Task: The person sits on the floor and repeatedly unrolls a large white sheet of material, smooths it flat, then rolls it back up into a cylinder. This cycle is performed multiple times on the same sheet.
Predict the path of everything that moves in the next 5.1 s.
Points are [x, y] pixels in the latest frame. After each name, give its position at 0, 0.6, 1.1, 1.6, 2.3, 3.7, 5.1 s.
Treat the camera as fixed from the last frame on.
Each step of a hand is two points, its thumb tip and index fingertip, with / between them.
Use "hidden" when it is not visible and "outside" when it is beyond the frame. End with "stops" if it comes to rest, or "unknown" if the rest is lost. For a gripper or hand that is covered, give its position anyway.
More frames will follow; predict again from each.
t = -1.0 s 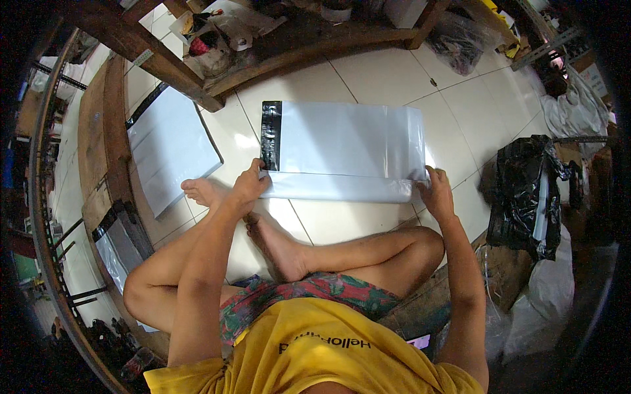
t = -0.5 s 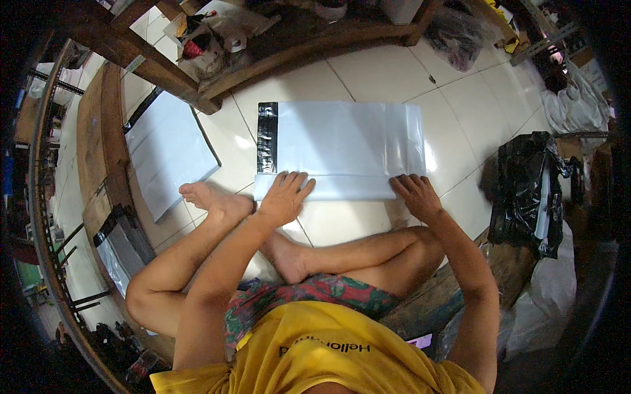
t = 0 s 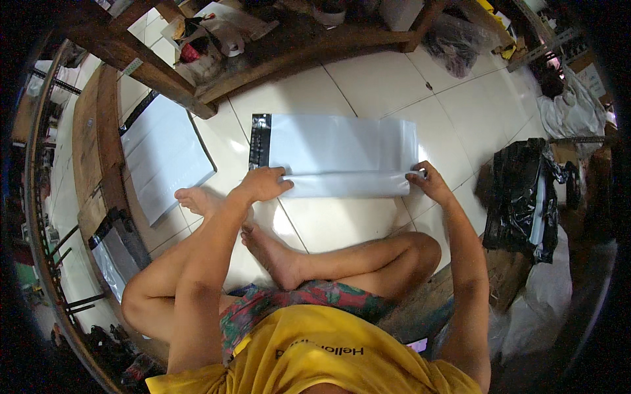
white plastic mailer sheets with black edge: [335, 158] [338, 156] [337, 146] [333, 155] [314, 78] [387, 135] [388, 168]
left hand: [288, 187]/[282, 176] [312, 180]/[309, 166] [326, 162]/[328, 146] [325, 146]/[335, 154] [349, 180]/[301, 131] [342, 193]/[323, 158] [352, 199]/[322, 164]
right hand: [408, 179]/[416, 172] [407, 191]/[407, 170] [382, 176]/[378, 151] [361, 151]/[358, 164] [322, 209]/[332, 146] [316, 191]/[331, 157] [265, 56]/outside

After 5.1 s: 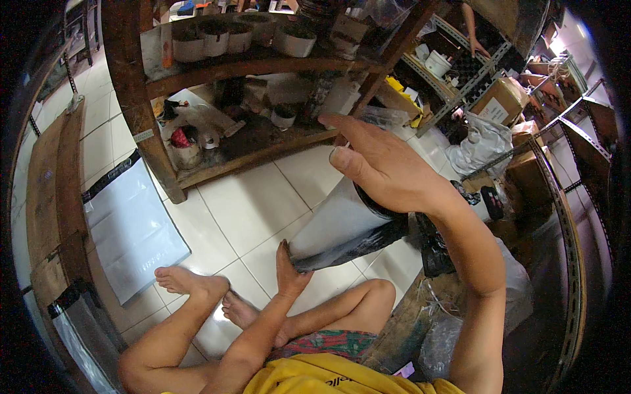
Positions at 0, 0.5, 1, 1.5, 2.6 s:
left hand: [312, 265]/[283, 240] [305, 263]/[294, 235] [310, 263]/[284, 239] [305, 266]/[291, 236] [296, 269]/[283, 243]
right hand: [325, 164]/[327, 129] [331, 165]/[329, 126] [330, 171]/[330, 129] [330, 160]/[330, 129] [346, 160]/[340, 128]

